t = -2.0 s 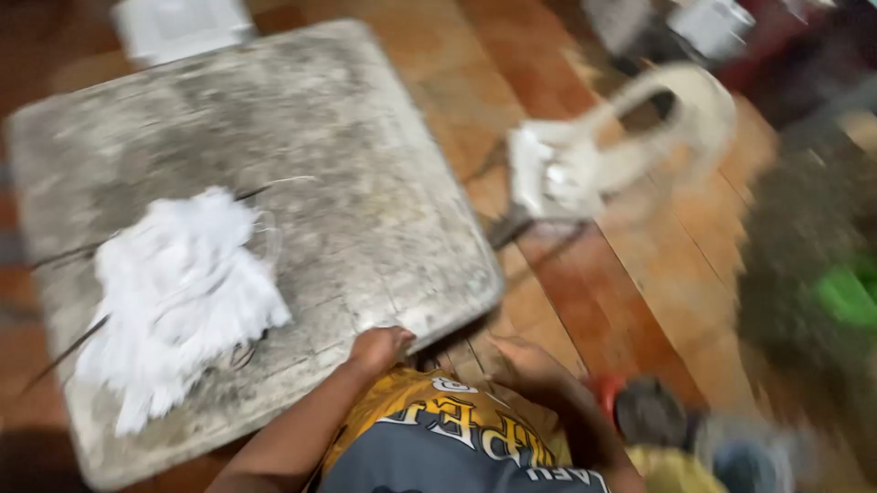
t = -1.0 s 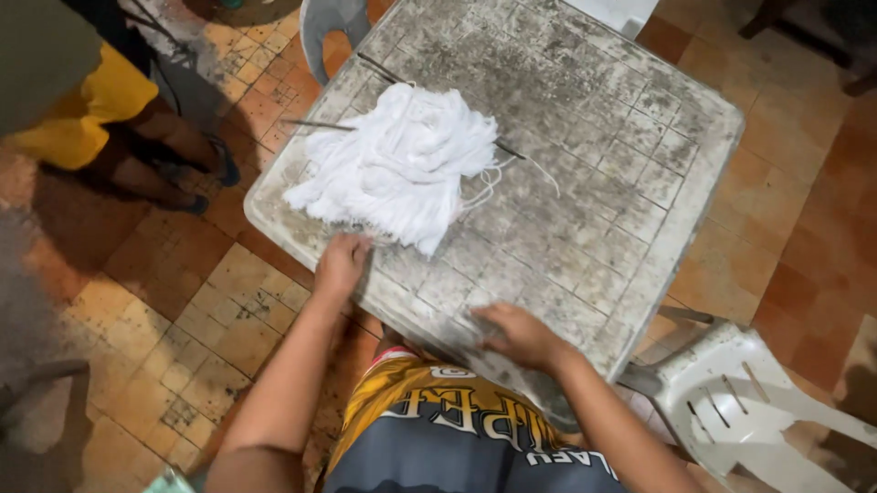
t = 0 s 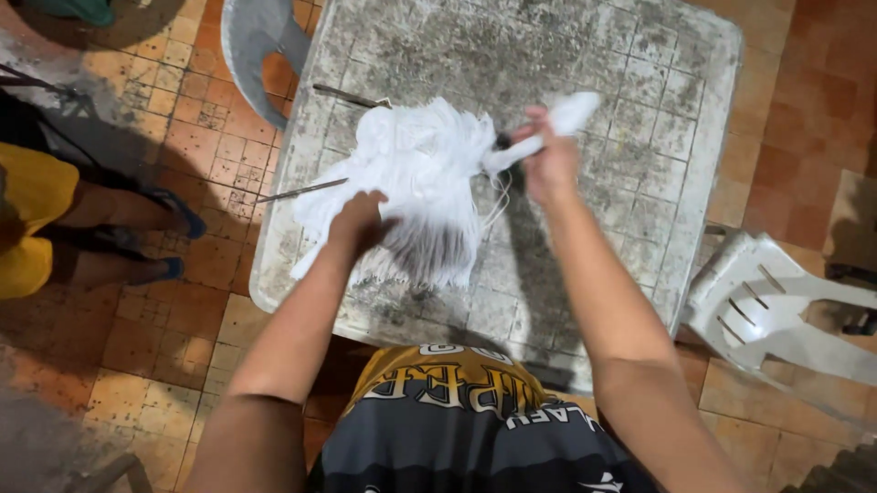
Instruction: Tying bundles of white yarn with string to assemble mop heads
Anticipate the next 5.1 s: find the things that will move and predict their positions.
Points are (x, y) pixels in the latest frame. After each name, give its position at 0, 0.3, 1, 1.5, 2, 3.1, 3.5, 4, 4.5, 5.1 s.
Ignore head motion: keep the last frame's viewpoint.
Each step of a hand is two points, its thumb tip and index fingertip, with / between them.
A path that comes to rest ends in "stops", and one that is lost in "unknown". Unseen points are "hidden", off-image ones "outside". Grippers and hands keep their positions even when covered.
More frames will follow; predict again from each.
thin white yarn bundle: (545, 130) (635, 169) (750, 288) (809, 327) (647, 318) (626, 335) stops
tied white yarn bundle: (418, 164) (418, 164) (474, 183) (576, 268) (577, 285) stops
rod with wide white yarn fringe: (422, 199) (422, 199) (422, 199) (422, 199) (422, 199) (414, 192) (418, 197) (428, 284) (515, 297) (552, 116)
left hand: (398, 220)/(384, 201) (395, 221)/(382, 207) (479, 182)/(479, 170) (566, 298)/(539, 252) (467, 381)/(468, 365) (356, 99)/(359, 96) (337, 112)/(341, 113) (394, 350)/(380, 340) (523, 376)/(482, 382) (557, 145)/(557, 142)
right hand: (540, 120)/(529, 110) (693, 148)/(670, 129) (832, 283)/(804, 256) (823, 320)/(815, 297) (643, 329)/(658, 304) (499, 314)/(497, 293) (534, 240)/(550, 199) (518, 324)/(522, 312) (665, 334)/(669, 356) (664, 373)/(669, 358)

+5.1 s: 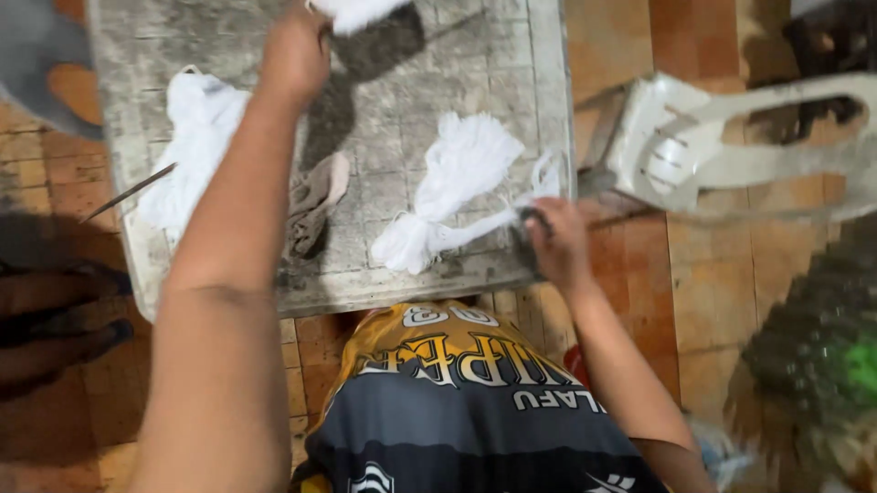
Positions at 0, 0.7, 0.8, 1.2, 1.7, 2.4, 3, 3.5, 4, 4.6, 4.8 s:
thin white yarn bundle: (500, 216) (522, 208) (520, 212) (564, 212) (504, 119) (391, 124) (319, 144) (241, 166) (508, 198) hidden hidden
tied white yarn bundle: (449, 185) (453, 178) (453, 181) (412, 159) (383, 52) stops
rod with wide white yarn fringe: (359, 14) (366, 52) stops
rod with narrow white yarn fringe: (185, 171) (185, 171) (185, 171) (185, 171) (185, 171) (196, 173) (182, 187) (177, 193) (385, 151) (457, 194) (457, 194)
thick folded white yarn bundle: (199, 116) (199, 116) (199, 116) (199, 116) (199, 116) (199, 116) (199, 116) (199, 116) (199, 116) (199, 116) (184, 146)
left hand: (325, 28)/(328, 26) (423, 260)/(398, 231) (428, 260)/(413, 240) (402, 131)/(379, 122) (385, 160)/(380, 171) (144, 172)/(147, 163) (136, 199)/(130, 192) (136, 234)/(133, 230) (320, 244)/(328, 224) (345, 218)/(344, 213) (220, 148)/(191, 134)
right hand: (528, 220)/(529, 205) (472, 252)/(466, 241) (483, 259)/(482, 245) (566, 235)/(569, 207) (509, 126)/(504, 89) (397, 154)/(381, 111) (258, 155)/(236, 111) (234, 170)/(235, 140) (484, 222)/(451, 185) (435, 290)/(417, 259) (383, 265)/(372, 235)

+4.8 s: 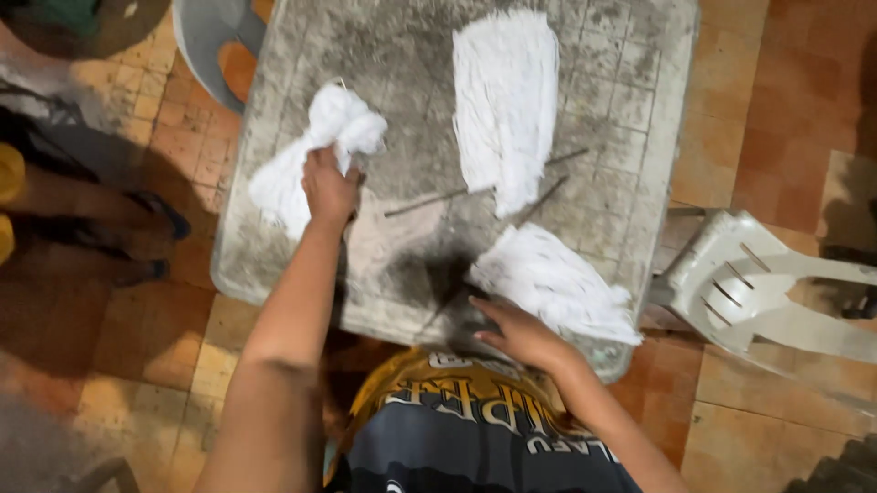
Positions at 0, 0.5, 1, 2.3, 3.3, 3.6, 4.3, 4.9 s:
rod with narrow white yarn fringe: (541, 274) (541, 274) (541, 274) (541, 274) (541, 274) (544, 277) (544, 277) (679, 250)
thick folded white yarn bundle: (318, 153) (313, 143) (409, 39) (428, 121) stops
beige cloth: (391, 236) (391, 236) (391, 236) (391, 236) (473, 109) stops
left hand: (354, 168)/(334, 149) (331, 143)/(298, 104) (370, 41)/outside (410, 180)/(404, 133) (463, 142)/(450, 123) (468, 307)/(452, 284) (486, 299)/(477, 297) (687, 303)/(668, 282)
right hand: (476, 333)/(470, 299) (411, 283)/(408, 248) (429, 272)/(432, 242) (416, 289)/(428, 268) (454, 331)/(457, 305) (512, 352)/(513, 323) (589, 292)/(612, 264) (617, 301)/(682, 216)

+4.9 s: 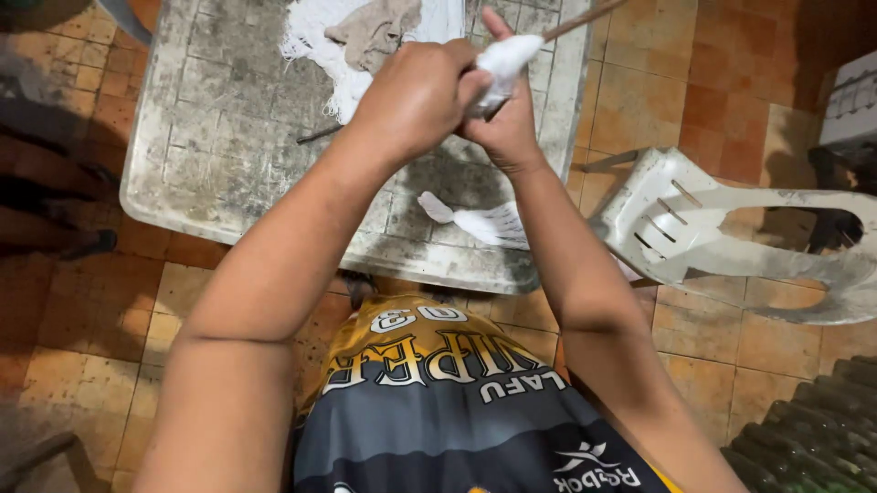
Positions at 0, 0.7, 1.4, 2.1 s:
rod with narrow white yarn fringe: (504, 66) (509, 125) (570, 99) (515, 127)
left hand: (483, 82)/(473, 71) (474, 134)/(477, 129) (524, 120)/(541, 99) (444, 186)/(461, 172)
right hand: (439, 106)/(489, 14) (504, 175)/(545, 115) (545, 118)/(578, 96) (607, 208)/(662, 215)

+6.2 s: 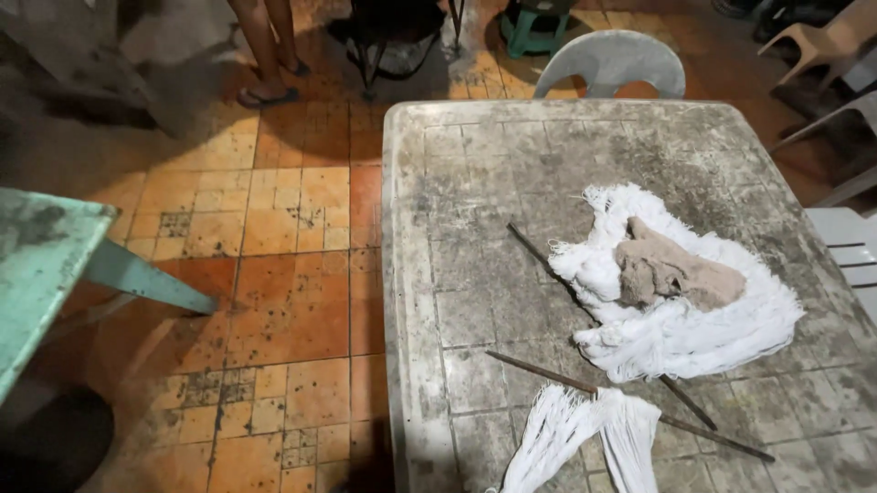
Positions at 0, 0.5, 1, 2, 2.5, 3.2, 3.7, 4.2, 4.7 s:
thin white yarn bundle: (545, 438) (545, 438) (545, 438) (510, 474) (505, 469) (518, 466) (507, 477) (509, 489) (513, 484)

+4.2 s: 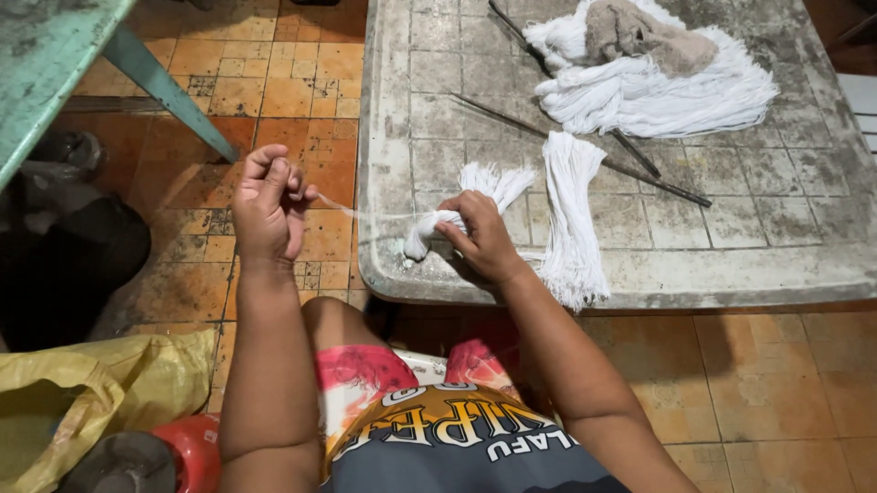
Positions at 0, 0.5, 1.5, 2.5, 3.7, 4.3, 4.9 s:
left hand: (284, 162)/(285, 151) (429, 222)/(426, 217) (422, 198)/(421, 199) (425, 194)/(416, 192) (446, 159)/(440, 158) (442, 188)/(440, 185) (464, 177)/(459, 181)
right hand: (436, 225)/(438, 209) (437, 224)/(441, 208) (445, 220)/(453, 209) (444, 217)/(446, 205) (464, 194)/(458, 187) (473, 189)/(464, 201) (483, 182)/(472, 201)

